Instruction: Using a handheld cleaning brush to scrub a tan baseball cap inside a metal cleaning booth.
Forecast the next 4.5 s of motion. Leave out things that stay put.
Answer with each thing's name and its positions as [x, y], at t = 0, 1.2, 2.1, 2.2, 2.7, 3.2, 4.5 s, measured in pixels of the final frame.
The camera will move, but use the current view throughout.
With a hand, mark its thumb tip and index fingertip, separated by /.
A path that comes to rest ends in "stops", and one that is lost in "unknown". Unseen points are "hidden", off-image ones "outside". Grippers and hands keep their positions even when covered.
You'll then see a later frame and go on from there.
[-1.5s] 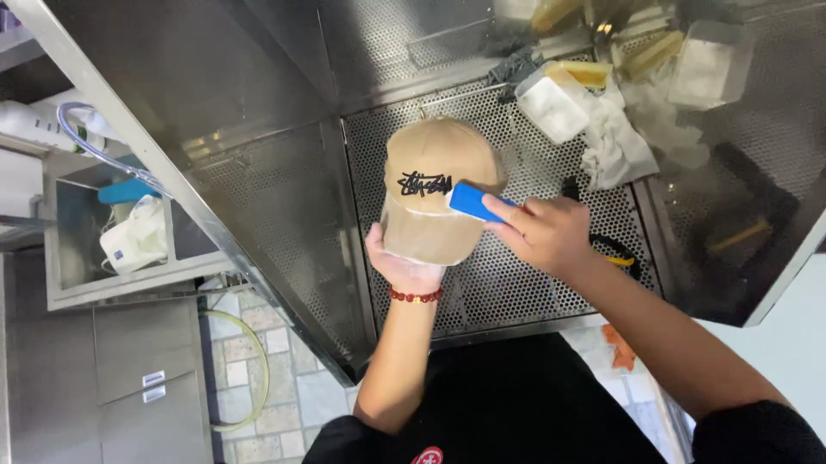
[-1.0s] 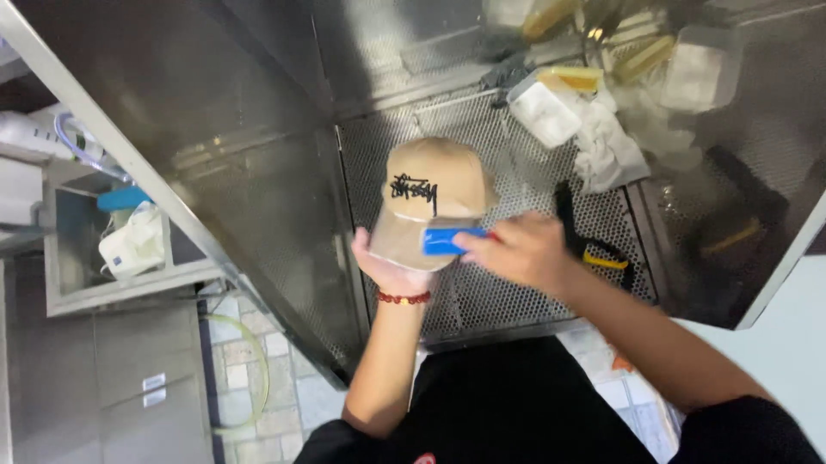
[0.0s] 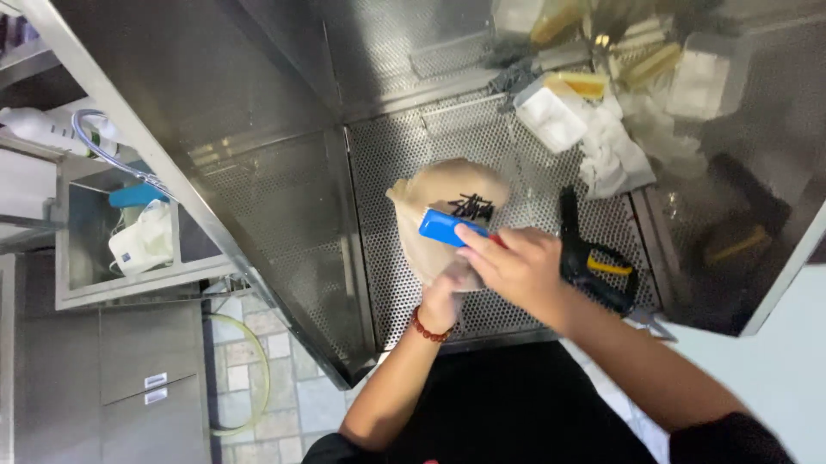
tan baseball cap: [445, 213] [421, 223] [423, 218] [434, 217] [419, 240] [438, 262] [441, 256]
blue and red scrub brush: [456, 231] [438, 238] [500, 249] [473, 247] [528, 263] [480, 275] [437, 271]
left hand: [457, 277]/[470, 265] [417, 266]/[397, 206] [359, 241]/[388, 208] [362, 241]/[399, 209] [335, 262]/[383, 219] [395, 289]/[430, 250] [399, 250]/[432, 232]
right hand: [464, 253]/[459, 232] [445, 267]/[450, 240] [500, 268]/[498, 252] [477, 267]/[474, 253] [516, 285]/[538, 251] [489, 295]/[491, 258] [447, 272]/[449, 238]

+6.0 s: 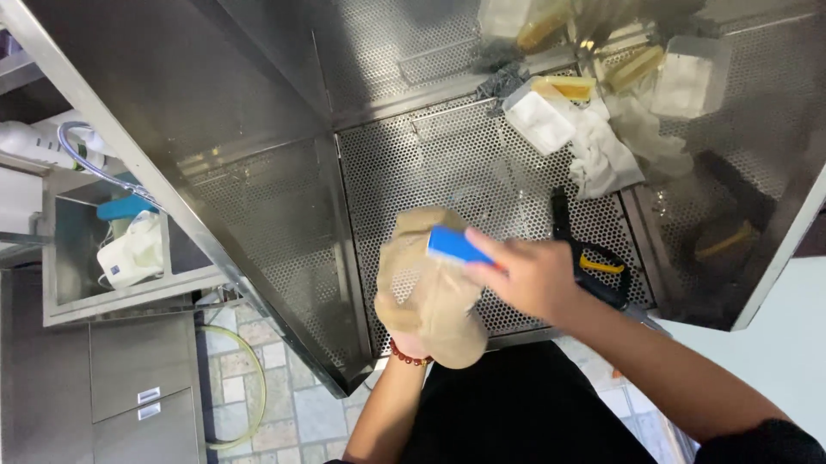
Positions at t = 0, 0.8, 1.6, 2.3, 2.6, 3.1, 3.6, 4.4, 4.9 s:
tan baseball cap: [429, 284] [415, 276] [407, 255] [417, 269] [419, 271] [403, 288] [424, 290] [442, 251] [402, 261]
blue and red scrub brush: [462, 249] [556, 117] [469, 188] [449, 219] [453, 224] [457, 266] [465, 244] [517, 249] [478, 230]
left hand: [377, 274]/[420, 242] [355, 261]/[381, 237] [367, 242]/[386, 217] [403, 254]/[411, 233] [409, 251]/[418, 231] [407, 253]/[418, 230] [384, 259]/[407, 237] [470, 298]/[459, 259] [419, 291]/[417, 256]
right hand: [469, 271]/[469, 235] [552, 123]/[571, 117] [483, 201]/[474, 179] [445, 226]/[468, 207] [447, 235]/[477, 218] [450, 280]/[485, 259] [456, 261]/[501, 246] [471, 268]/[480, 258] [490, 241]/[492, 205]

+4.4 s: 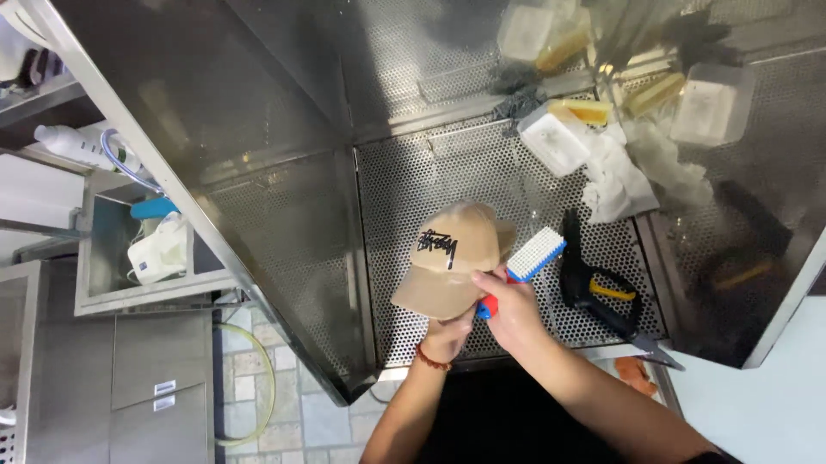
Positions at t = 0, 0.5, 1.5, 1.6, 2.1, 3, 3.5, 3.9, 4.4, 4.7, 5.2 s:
tan baseball cap: [452, 260] [410, 268] [418, 263] [423, 267] [430, 264] [430, 263] [430, 269] [443, 282] [412, 272] [416, 272] [421, 287]
blue and red scrub brush: [527, 263] [486, 241] [459, 279] [472, 269] [480, 258] [472, 271] [465, 268] [500, 234] [450, 276] [479, 248] [481, 262]
left hand: [476, 309]/[468, 270] [426, 298]/[426, 264] [414, 281]/[436, 256] [415, 283]/[437, 257] [435, 282]/[443, 258] [453, 304]/[451, 277] [462, 317]/[465, 301] [463, 324]/[464, 304] [396, 308]/[424, 261] [404, 305]/[425, 262] [400, 309]/[423, 269]
right hand: [479, 279]/[488, 270] [498, 253]/[502, 217] [476, 256]/[459, 249] [478, 257]/[464, 251] [480, 268]/[472, 252] [490, 235]/[516, 243] [488, 226]/[497, 229] [500, 212]/[524, 229] [472, 239]/[484, 259] [499, 216]/[525, 241] [496, 228]/[519, 243]

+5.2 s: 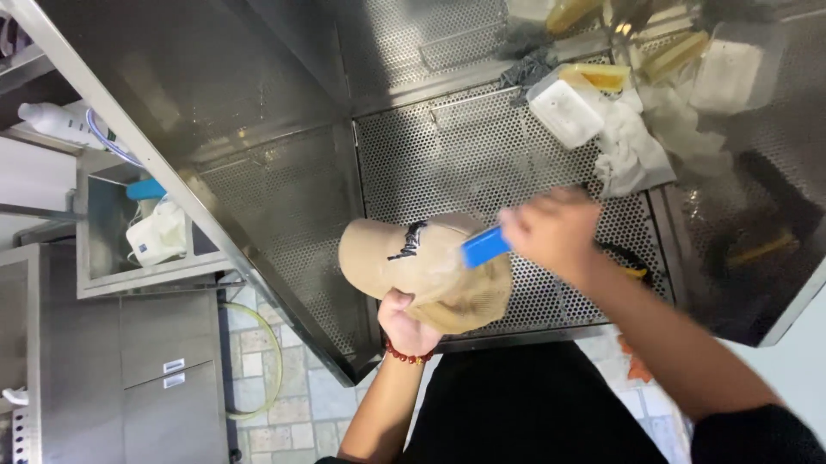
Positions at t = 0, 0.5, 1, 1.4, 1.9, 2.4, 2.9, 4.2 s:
tan baseball cap: [426, 271] [447, 267] [497, 243] [447, 236] [444, 241] [476, 244] [469, 252] [439, 248]
blue and red scrub brush: [488, 245] [552, 219] [559, 239] [597, 103] [567, 99] [505, 218] [498, 230] [488, 279]
left hand: [405, 294]/[427, 252] [381, 265]/[419, 236] [458, 247]/[472, 222] [450, 257]/[455, 239] [440, 250]/[443, 232] [470, 248]/[486, 229] [451, 253]/[477, 232] [413, 256]/[447, 233]
right hand: [504, 210]/[529, 224] [569, 217]/[550, 228] [533, 259]/[543, 262] [588, 126]/[609, 108] [568, 112]/[585, 115] [512, 225]/[515, 206] [508, 250]/[512, 221] [500, 302]/[497, 274]

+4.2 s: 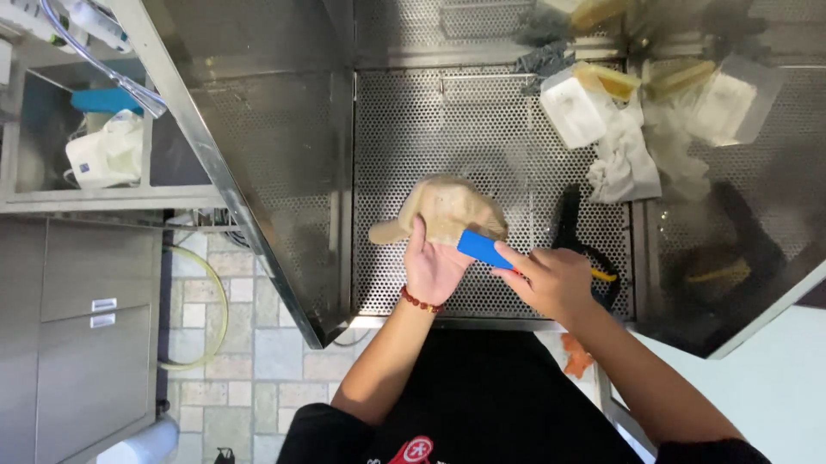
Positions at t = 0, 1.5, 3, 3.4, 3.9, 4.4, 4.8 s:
tan baseball cap: [443, 214] [488, 273] [478, 280] [471, 256] [473, 235] [442, 214] [452, 218]
blue and red scrub brush: [488, 251] [552, 233] [542, 237] [545, 248] [587, 176] [564, 104] [568, 121]
left hand: [415, 218]/[454, 200] [471, 246]/[470, 232] [457, 261]/[445, 256] [454, 242]/[463, 252] [476, 230]/[477, 224] [453, 230]/[448, 220] [480, 223]/[472, 212]
right hand: [494, 276]/[499, 247] [512, 265]/[533, 267] [512, 268]/[533, 271] [511, 279]/[533, 283] [567, 198]/[577, 211] [569, 114]/[576, 100] [566, 132]/[580, 127]

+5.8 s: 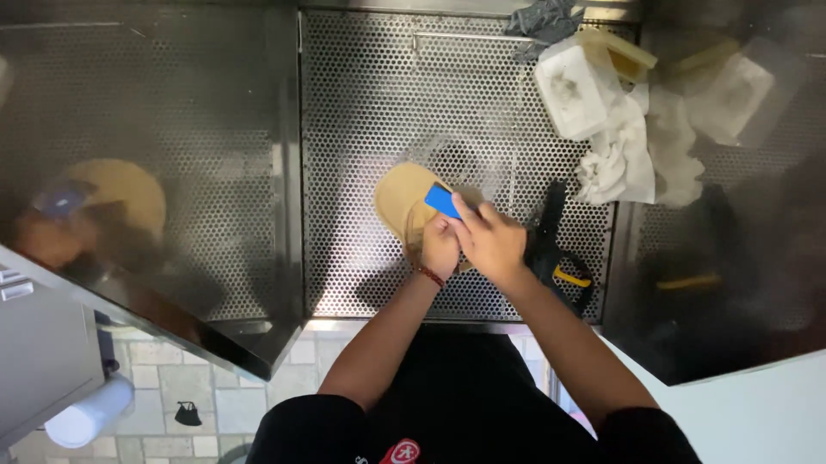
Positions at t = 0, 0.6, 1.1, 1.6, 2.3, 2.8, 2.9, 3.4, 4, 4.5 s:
tan baseball cap: [421, 206] [420, 224] [419, 225] [430, 227] [430, 224] [430, 219] [432, 221] [442, 221] [424, 229] [399, 231]
blue and red scrub brush: [445, 204] [468, 209] [466, 219] [486, 227] [460, 235] [471, 230] [467, 236] [512, 215] [500, 233] [457, 270]
left hand: [459, 224]/[464, 218] [449, 217]/[454, 215] [448, 217]/[455, 216] [442, 220]/[446, 211] [435, 232]/[439, 226] [439, 230]/[445, 217] [435, 226]/[441, 217] [424, 227]/[437, 219] [419, 217]/[426, 208] [428, 242]/[427, 251]
right hand: [460, 225]/[463, 197] [477, 232]/[480, 208] [470, 235]/[475, 213] [482, 240]/[489, 220] [473, 248]/[476, 230] [471, 248]/[475, 227] [475, 250]/[481, 228] [501, 236]/[520, 210] [482, 266]/[487, 262] [463, 283]/[495, 253]

